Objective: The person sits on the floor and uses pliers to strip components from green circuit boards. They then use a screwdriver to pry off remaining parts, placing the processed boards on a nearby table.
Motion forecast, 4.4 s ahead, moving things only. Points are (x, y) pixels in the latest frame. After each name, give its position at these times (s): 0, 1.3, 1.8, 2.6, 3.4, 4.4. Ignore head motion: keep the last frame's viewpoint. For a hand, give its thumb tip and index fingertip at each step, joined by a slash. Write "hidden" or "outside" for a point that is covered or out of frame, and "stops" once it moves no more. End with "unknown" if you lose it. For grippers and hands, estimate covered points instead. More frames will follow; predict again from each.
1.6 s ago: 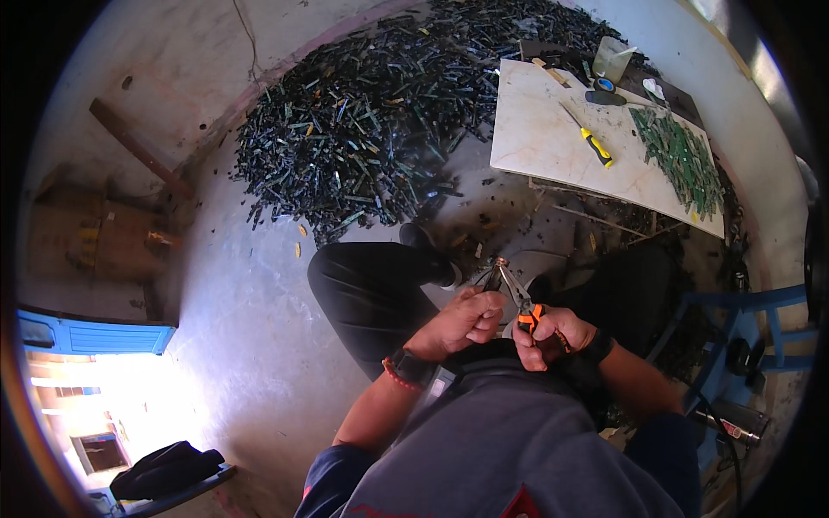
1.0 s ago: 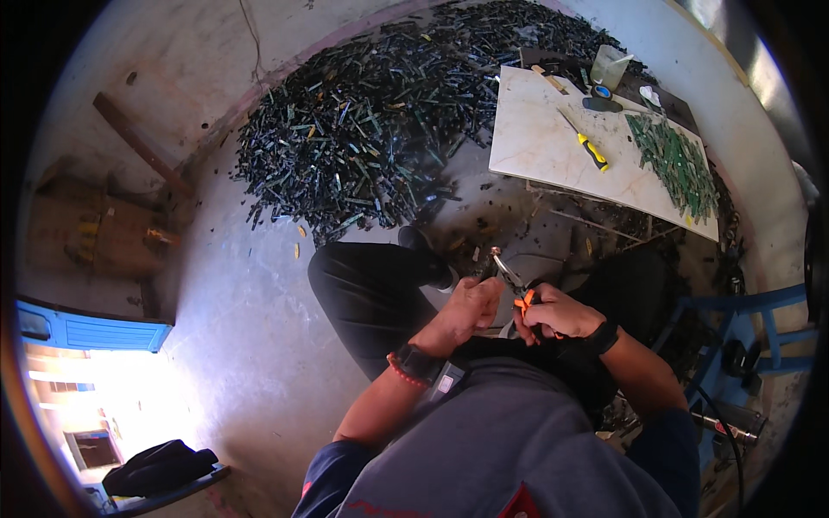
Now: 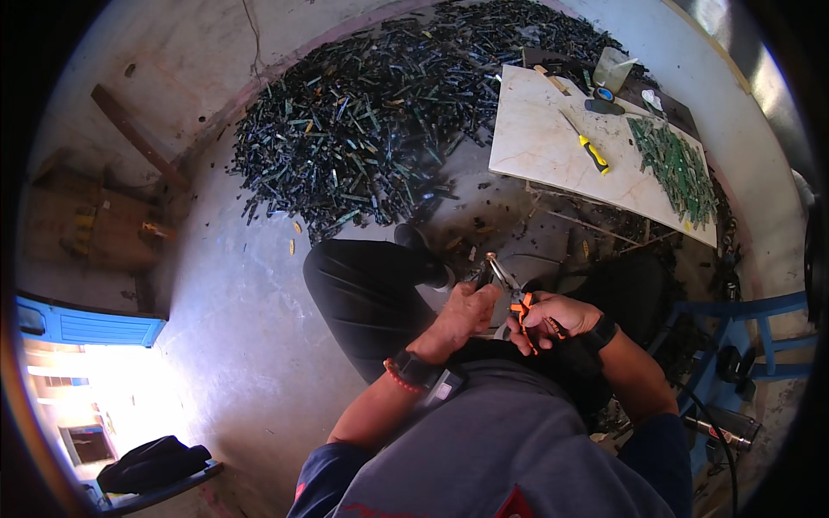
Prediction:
right hand: (527, 321)/(516, 330) (538, 325)/(532, 333) (531, 330)/(528, 336) (529, 332)/(518, 340) (526, 324)/(524, 333) (529, 308)/(534, 303)

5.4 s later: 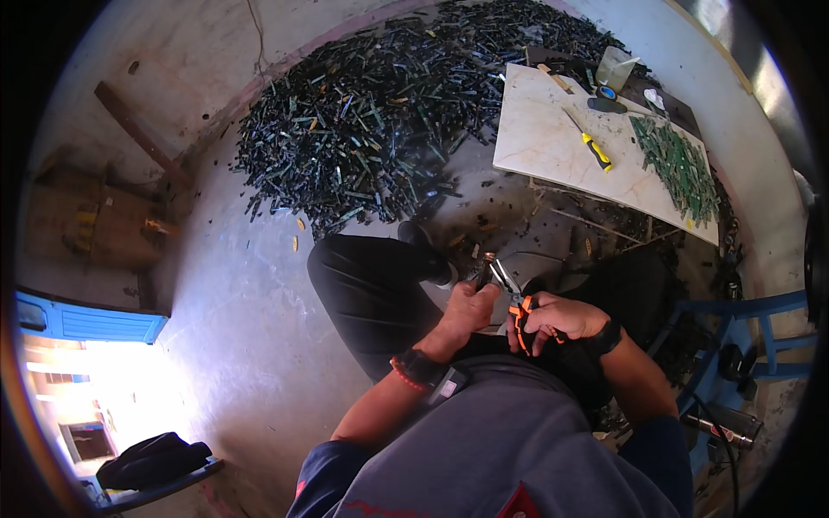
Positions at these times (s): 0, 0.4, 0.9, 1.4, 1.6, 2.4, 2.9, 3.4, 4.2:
left hand: (496, 285)/(491, 301) (495, 289)/(493, 298) (496, 293)/(493, 301) (499, 283)/(495, 290) (497, 283)/(494, 287) (496, 277)/(494, 288) (501, 276)/(495, 283) (482, 292)/(470, 299) (496, 280)/(492, 294)
right hand: (530, 328)/(514, 333) (527, 321)/(512, 329) (528, 326)/(513, 336) (523, 329)/(503, 344) (524, 325)/(504, 338) (516, 311)/(496, 327) (522, 312)/(507, 331) (531, 321)/(528, 334) (514, 309)/(495, 327)

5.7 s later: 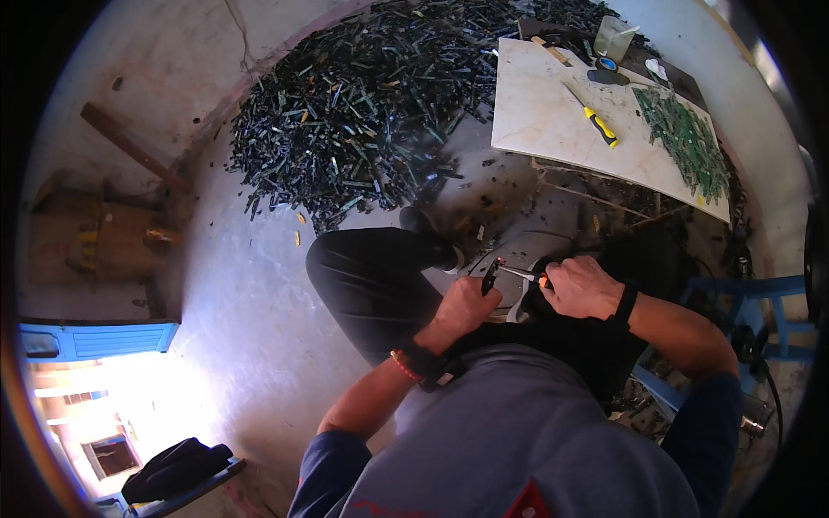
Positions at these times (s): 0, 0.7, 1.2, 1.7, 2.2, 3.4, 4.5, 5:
orange-handled needle-nose pliers: (540, 280) (538, 274) (643, 150) (649, 138) stops
narrow green circuit board: (490, 278) (479, 263) (482, 270) (481, 265) (497, 267) (509, 280) (513, 274) (521, 270)
left hand: (492, 294)/(480, 297) (492, 275)/(478, 290) (480, 255)/(481, 290) (473, 248)/(484, 287) (492, 244)/(504, 281) (496, 254)/(515, 274) (487, 256)/(505, 285) (493, 267)/(501, 293)
right hand: (548, 288)/(562, 283) (535, 295)/(528, 299) (635, 168)/(644, 173) (642, 147)/(659, 152) (522, 263)/(522, 257) (513, 244)/(491, 255) (538, 274)/(531, 274) (553, 265)/(545, 267)

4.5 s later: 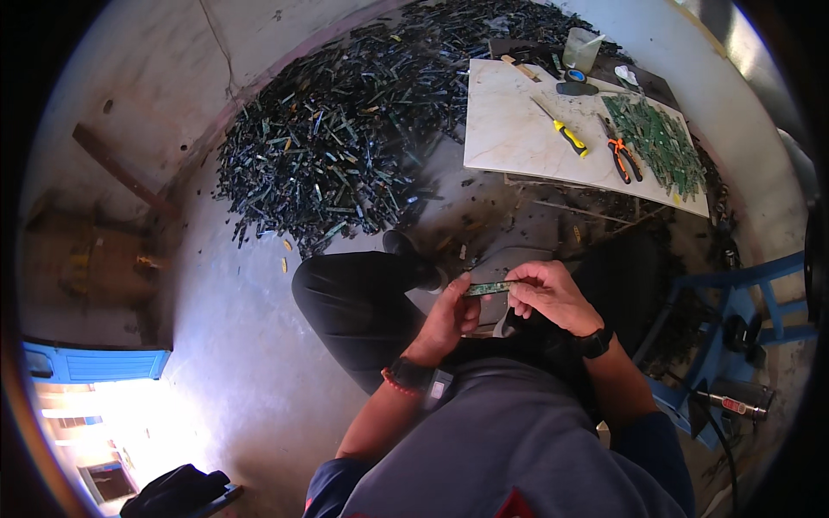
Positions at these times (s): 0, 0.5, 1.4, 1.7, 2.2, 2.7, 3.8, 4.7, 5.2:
orange-handled needle-nose pliers: (617, 145) (617, 145) (617, 145) (617, 145) (617, 145) (616, 147) (547, 266) (499, 290) (498, 291)
narrow green circuit board: (491, 287) (498, 283) (505, 278) (505, 278) (505, 274) (499, 264) (465, 253) stops
left hand: (465, 272)/(485, 298) (471, 282)/(481, 307) (483, 282)/(481, 313) (481, 280)/(477, 315) (486, 282)/(479, 311) (481, 275)/(479, 308) (453, 266)/(455, 301) (460, 262)/(461, 293) (465, 264)/(472, 292)
right hand: (515, 286)/(509, 286) (529, 275)/(522, 278) (527, 261)/(511, 263) (527, 261)/(513, 260) (534, 251)/(528, 243) (613, 171)/(632, 159) (543, 305)/(524, 271) (500, 317)/(502, 317) (496, 319)/(500, 319)

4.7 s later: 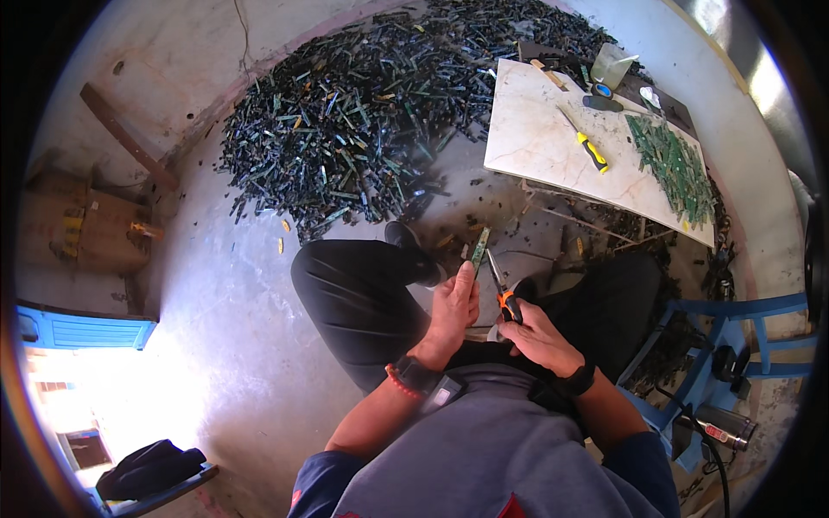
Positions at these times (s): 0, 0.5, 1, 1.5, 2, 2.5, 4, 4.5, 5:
orange-handled needle-nose pliers: (505, 297) (505, 298) (507, 295) (505, 299) (508, 290) (528, 290) (518, 317) (512, 310) (511, 310)
narrow green circuit board: (478, 253) (480, 252) (483, 254) (483, 252) (479, 248) (482, 270) (491, 264) stops
left hand: (469, 264)/(466, 295) (474, 266)/(478, 296) (478, 270)/(478, 294) (478, 268)/(478, 294) (476, 267)/(479, 297) (478, 278)/(469, 312) (483, 278)/(478, 307) stops
right hand: (503, 324)/(505, 323) (499, 325)/(503, 325) (500, 325)/(495, 326) (498, 328)/(492, 328) (507, 318)/(515, 308) (544, 304)/(546, 292) (529, 342)/(499, 343) (521, 331)/(492, 333) (518, 330)/(489, 332)

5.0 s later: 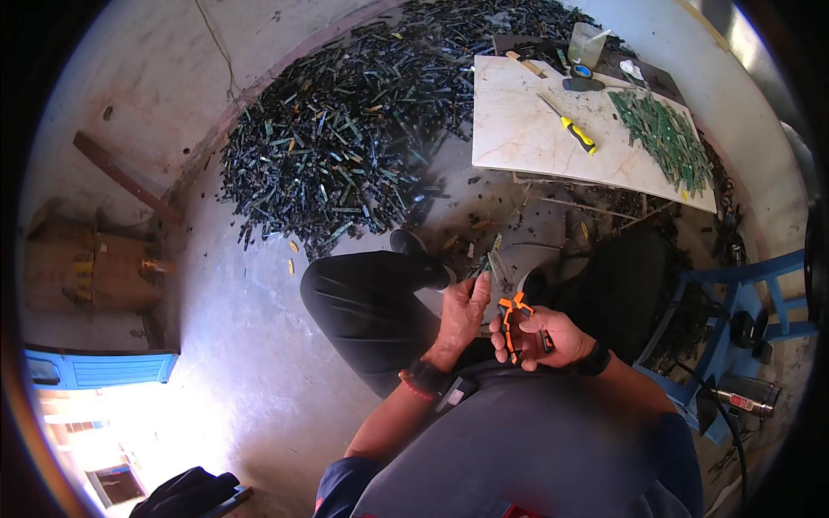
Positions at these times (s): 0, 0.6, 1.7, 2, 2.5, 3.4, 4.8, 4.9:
orange-handled needle-nose pliers: (512, 303) (510, 301) (536, 293) (545, 275) (527, 302) (515, 301) (618, 146) (616, 145)
left hand: (486, 275)/(487, 300) (486, 275)/(491, 299) (483, 283)/(476, 316) (483, 273)/(477, 306) (475, 269)/(474, 300) (476, 270)/(472, 303) (469, 263)/(469, 298) (470, 261)/(470, 296)
right hand: (525, 322)/(496, 327) (523, 318)/(492, 325) (551, 313)/(554, 303) (550, 299)/(542, 287) (544, 330)/(514, 329) (528, 328)/(504, 329) (613, 160)/(627, 161) (611, 158)/(628, 157)

